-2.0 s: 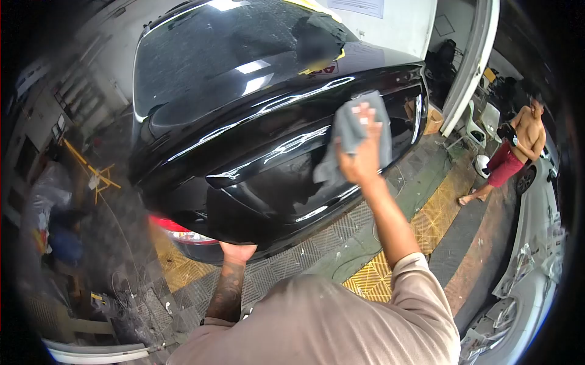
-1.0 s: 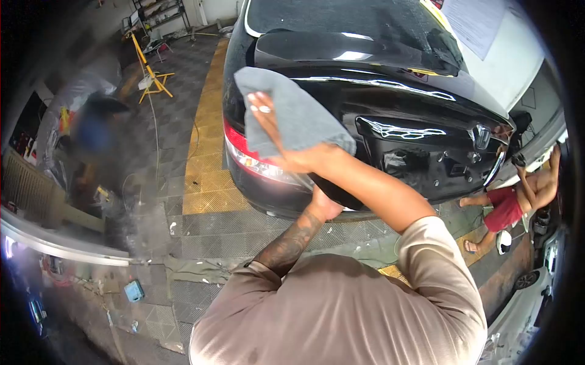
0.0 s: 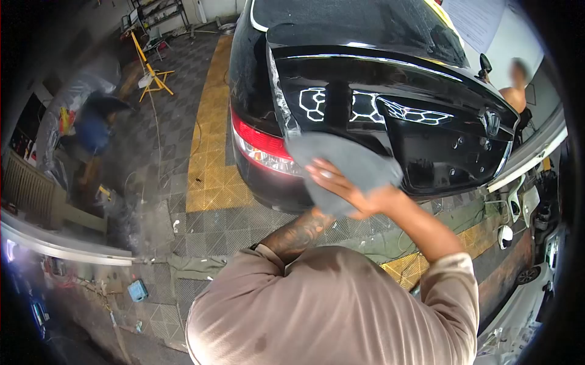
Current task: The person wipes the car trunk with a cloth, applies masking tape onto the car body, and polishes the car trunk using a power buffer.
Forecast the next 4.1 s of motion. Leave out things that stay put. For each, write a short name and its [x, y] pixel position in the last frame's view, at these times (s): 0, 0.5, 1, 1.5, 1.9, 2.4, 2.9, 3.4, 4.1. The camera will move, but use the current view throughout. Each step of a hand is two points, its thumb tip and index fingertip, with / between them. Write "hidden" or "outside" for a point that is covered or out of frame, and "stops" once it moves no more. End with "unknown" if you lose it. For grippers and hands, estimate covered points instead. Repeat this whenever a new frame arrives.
gray microfiber cloth: [343, 169] [395, 149] [423, 178] [464, 187] [463, 173] [470, 182] [487, 168] [491, 166] [507, 150]
black car trunk lid: [402, 119] [421, 120] [432, 129] [443, 135] [432, 124] [441, 127] stops
left hand: [342, 155]/[370, 160] [349, 157]/[368, 153] [349, 154]/[373, 154] [350, 152]/[372, 153] [327, 149]/[345, 148] [340, 157]/[359, 154] [344, 153]/[359, 147] [330, 152]/[345, 146] [332, 150]/[350, 144]
right hand: [339, 226]/[318, 175] [371, 189]/[375, 139] [396, 205]/[408, 168] [458, 181]/[468, 169] [451, 157]/[471, 144] [456, 170]/[474, 156] [479, 157]/[495, 148] [481, 150]/[491, 138] [489, 147]/[506, 135]

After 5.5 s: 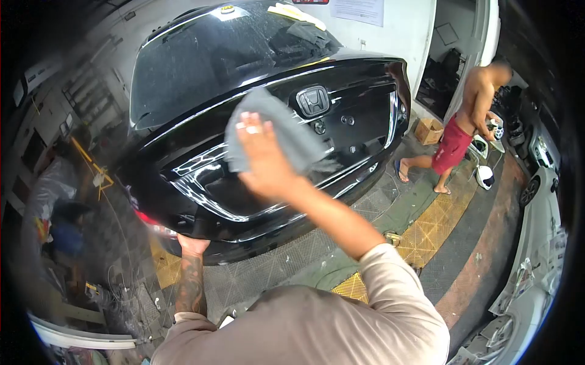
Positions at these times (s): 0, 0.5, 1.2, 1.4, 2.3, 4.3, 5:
gray microfiber cloth: [274, 135] [324, 109] [338, 110] [364, 108] [310, 115] [402, 97] [405, 73]
black car trunk lid: [292, 137] [284, 133] [287, 131] [285, 130] [276, 136] [280, 120] [286, 100]
left hand: [177, 216]/[196, 204] [178, 216]/[195, 205] [178, 217]/[195, 204] [178, 217]/[195, 205] [180, 216]/[198, 205] [208, 217]/[216, 201] [196, 221]/[201, 204]
right hand: [244, 171]/[244, 124] [303, 102]/[319, 76] [325, 105]/[313, 86] [340, 90]/[339, 80] [275, 124]/[276, 112] [389, 86]/[401, 69] [386, 54]/[397, 44]

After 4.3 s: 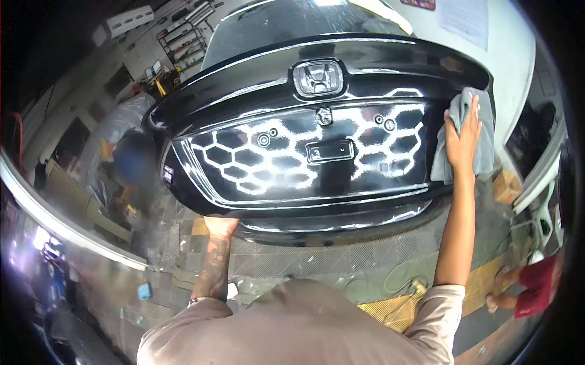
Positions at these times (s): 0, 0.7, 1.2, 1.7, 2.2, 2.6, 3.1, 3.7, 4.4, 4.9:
gray microfiber cloth: [464, 135] [477, 102] [477, 108] [454, 97] [455, 73] [460, 121] [471, 112] [455, 63] [402, 69] [456, 148]
black car trunk lid: [315, 123] [328, 102] [321, 113] [311, 105] [316, 104] [316, 104] [320, 104] [323, 108] stops
left hand: [210, 195]/[225, 184] [199, 195]/[212, 182] [198, 195]/[209, 186] [199, 188]/[205, 180] [226, 192]/[216, 182] [221, 191]/[214, 180] [231, 192]/[218, 183] [199, 192]/[211, 178] [201, 194]/[215, 178] [204, 192]/[218, 175]
right hand: [450, 114]/[470, 95] [454, 69]/[473, 59] [467, 91]/[476, 79] [444, 74]/[434, 57] [434, 67]/[427, 47] [447, 131]/[434, 99] [451, 98]/[445, 72] [429, 66]/[420, 36] [387, 83]/[369, 59] [432, 138]/[448, 113]

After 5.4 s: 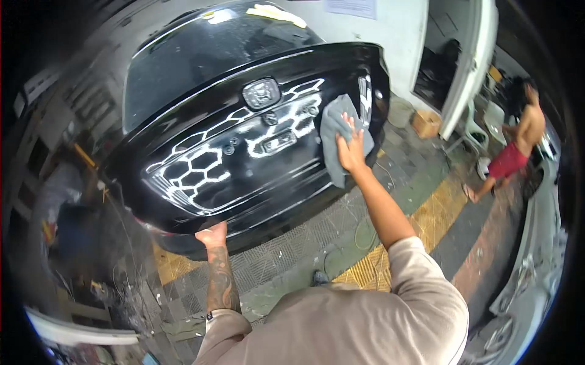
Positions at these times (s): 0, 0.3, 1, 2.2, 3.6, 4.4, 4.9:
gray microfiber cloth: [344, 137] [340, 143] [387, 108] [342, 155] [356, 156] [196, 217] [198, 215]
black car trunk lid: [261, 126] [265, 138] [265, 145] [268, 150] [262, 156] [246, 160] [247, 159]
left hand: [192, 218]/[200, 200] [207, 231]/[222, 209] [220, 232]/[232, 208] [233, 222]/[246, 207] [186, 243]/[199, 229] [196, 235]/[202, 228] [195, 233]/[204, 225]
right hand: [334, 142]/[337, 122] [326, 131]/[343, 122] [382, 114]/[383, 113] [340, 181]/[331, 167] [350, 167]/[349, 153] [195, 225]/[188, 211] [199, 221]/[194, 205]

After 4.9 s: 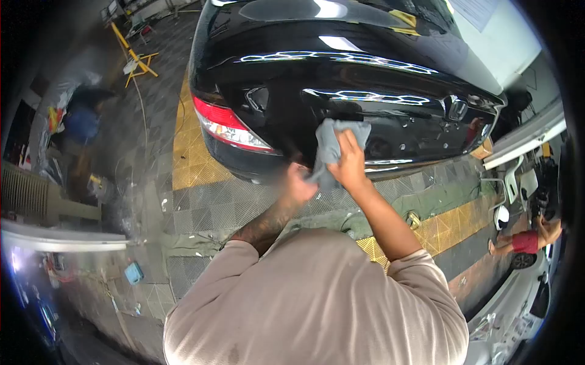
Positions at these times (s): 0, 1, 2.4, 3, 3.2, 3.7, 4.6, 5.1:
gray microfiber cloth: [338, 146] [383, 163] [518, 66] hidden hidden hidden hidden hidden
black car trunk lid: [370, 99] [375, 103] [377, 88] stops
left hand: [302, 160]/[317, 154] [300, 160]/[317, 156] [284, 208]/[297, 191] [341, 300]/[340, 302] [332, 303]/[332, 303] [294, 330]/[296, 329] [327, 321]/[313, 319] [317, 308]/[308, 317]
right hand: [335, 153]/[340, 132] [373, 168]/[385, 155] [519, 63]/[517, 60] [473, 30]/[463, 22] [506, 46]/[488, 23] [356, 289]/[350, 274] [296, 265]/[286, 253] [244, 251]/[235, 249]

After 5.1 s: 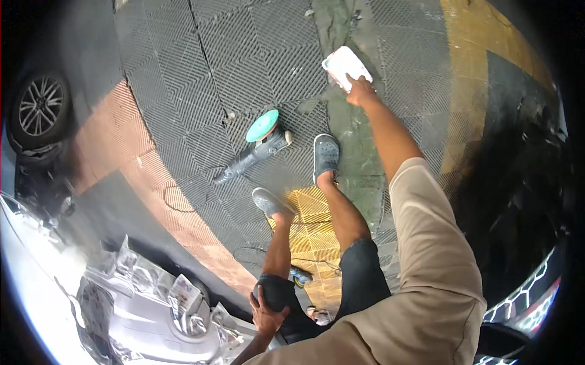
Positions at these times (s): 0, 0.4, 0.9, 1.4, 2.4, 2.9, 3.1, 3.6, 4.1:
left hand: [289, 309]/[258, 286] [296, 307]/[264, 282] [261, 293]/[249, 260] [227, 321]/[213, 296] [323, 295]/[326, 276] [383, 229]/[388, 211] [354, 209]/[353, 188] [533, 163]/[495, 113] unknown
right hand: [350, 97]/[347, 73] [346, 89]/[344, 71] [416, 288]/[430, 275] outside outside outside outside unknown

